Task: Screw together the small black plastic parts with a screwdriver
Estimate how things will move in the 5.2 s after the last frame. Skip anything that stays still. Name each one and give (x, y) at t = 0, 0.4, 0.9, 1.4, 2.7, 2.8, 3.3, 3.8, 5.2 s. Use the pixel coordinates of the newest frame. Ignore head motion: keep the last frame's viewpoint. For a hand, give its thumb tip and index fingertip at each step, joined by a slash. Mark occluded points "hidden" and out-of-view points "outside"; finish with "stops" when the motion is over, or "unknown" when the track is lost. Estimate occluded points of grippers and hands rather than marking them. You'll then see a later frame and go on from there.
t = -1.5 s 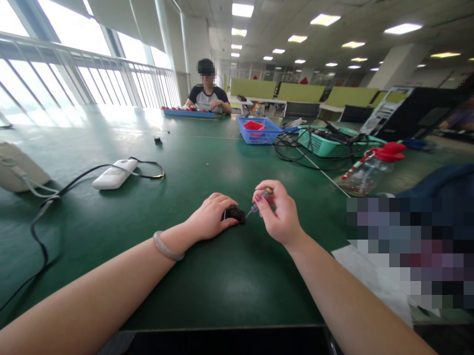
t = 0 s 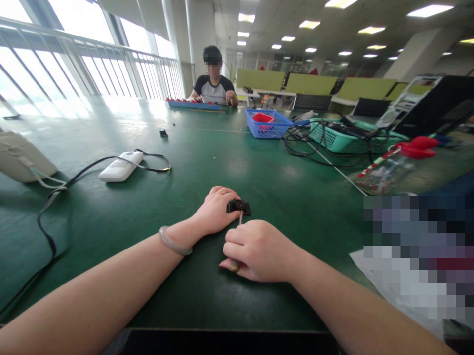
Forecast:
clear-handled screwdriver: (238, 237) (267, 209) (271, 206) (278, 198) (269, 208) (270, 207) (259, 218) (274, 203) (280, 192)
small black plastic insert: hidden hidden hidden (247, 198) (256, 190) (256, 190) (256, 190) (256, 190) (252, 202)
right hand: (223, 263)/(234, 258) (260, 202)/(258, 209) (268, 194)/(263, 207) (278, 186)/(274, 201) (262, 193)/(264, 214) (264, 191)/(264, 211) (242, 218)/(249, 225) (277, 185)/(270, 205) (288, 176)/(282, 189)

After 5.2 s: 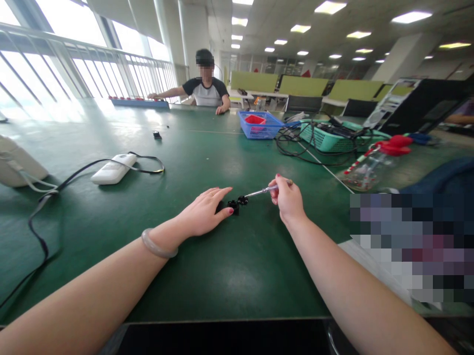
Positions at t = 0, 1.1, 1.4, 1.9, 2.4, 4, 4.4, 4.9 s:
black plastic housing with lid: (231, 207) (136, 260) (102, 249) (94, 255) (96, 253) hidden (96, 259) (97, 259)
small black plastic insert: (242, 200) hidden hidden (85, 238) hidden hidden hidden hidden
left hand: (232, 208)/(231, 188) (152, 263)/(155, 254) (124, 246)/(131, 230) (77, 235)/(88, 227) (80, 250)/(101, 234) unknown

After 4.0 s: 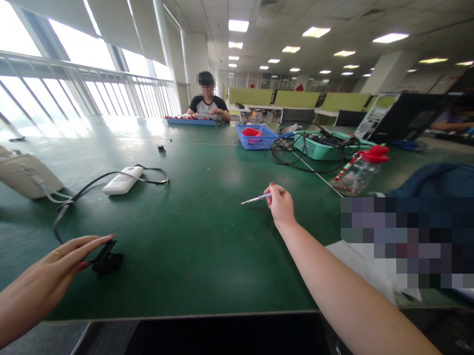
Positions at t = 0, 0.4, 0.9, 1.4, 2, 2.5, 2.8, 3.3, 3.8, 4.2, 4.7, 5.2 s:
clear-handled screwdriver: (264, 196) (263, 197) (263, 196) (263, 196) (273, 197) (257, 211) (254, 218) (243, 238) (267, 201) (265, 199) stops
black plastic housing with lid: hidden (111, 261) (111, 261) (136, 248) (238, 215) stops
right hand: (270, 183)/(266, 194) (269, 183)/(265, 194) (269, 183)/(265, 194) (269, 182)/(265, 194) (282, 177)/(274, 196) (249, 201)/(254, 216) (242, 212)/(247, 223) (228, 231)/(239, 235) (271, 181)/(266, 199) (267, 183)/(264, 199) (267, 180)/(265, 195) (266, 179)/(264, 195)

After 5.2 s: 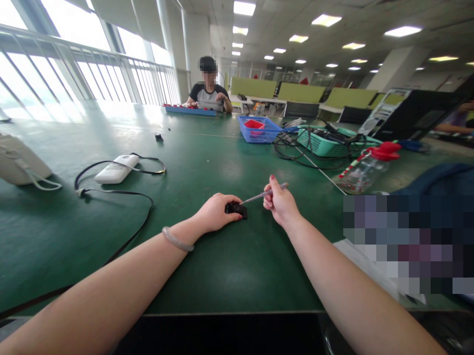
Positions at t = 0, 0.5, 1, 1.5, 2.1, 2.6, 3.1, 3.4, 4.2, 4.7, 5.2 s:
small black plastic insert: hidden hidden hidden hidden hidden hidden hidden hidden (245, 214) (251, 223) (251, 223)
right hand: (271, 173)/(268, 190) (271, 183)/(271, 187) (268, 179)/(272, 180) (274, 174)/(273, 166) (273, 174)/(274, 169) (269, 181)/(269, 176) (269, 188)/(268, 181) (269, 188)/(268, 182) (271, 186)/(269, 181) (277, 175)/(278, 168) (263, 182)/(261, 171)

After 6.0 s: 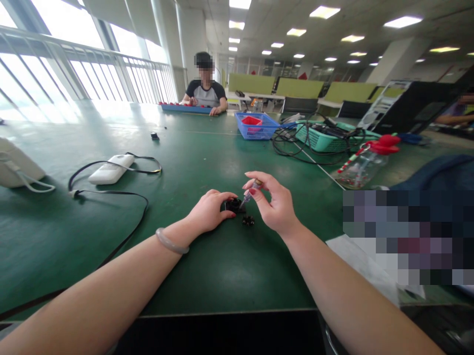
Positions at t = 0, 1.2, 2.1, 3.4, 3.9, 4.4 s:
clear-handled screwdriver: (250, 194) (250, 191) (272, 185) (269, 188) stops
black plastic housing with lid: (233, 205) (234, 205) (235, 205) (117, 254) (105, 251) (105, 251)
small black plastic insert: (248, 221) (248, 221) (248, 221) hidden (93, 236) (82, 243)
left hand: (234, 214)/(237, 198) (235, 213)/(239, 198) (218, 202)/(228, 196) (112, 264)/(131, 255) (82, 236)/(99, 231) (66, 241)/(88, 236)
right hand: (252, 189)/(244, 175) (252, 187)/(244, 175) (281, 175)/(283, 166) (280, 176)/(280, 168) stops

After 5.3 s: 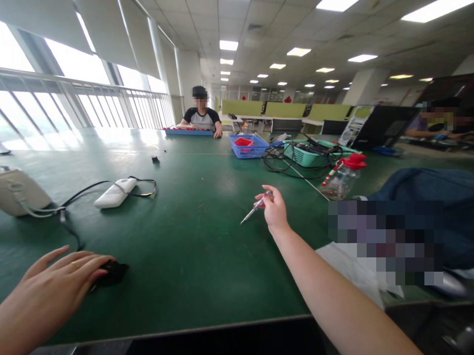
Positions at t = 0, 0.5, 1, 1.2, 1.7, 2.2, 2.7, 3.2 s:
black plastic housing with lid: (111, 273) (110, 274) (109, 274) (116, 274) (127, 271) (238, 227) (233, 228) (232, 226)
right hand: (263, 194)/(263, 188) (263, 194)/(262, 187) (262, 194)/(261, 188) (262, 195)/(261, 188) (261, 194)/(261, 187) (248, 200)/(243, 189) (254, 195)/(257, 179) (252, 197)/(254, 182)

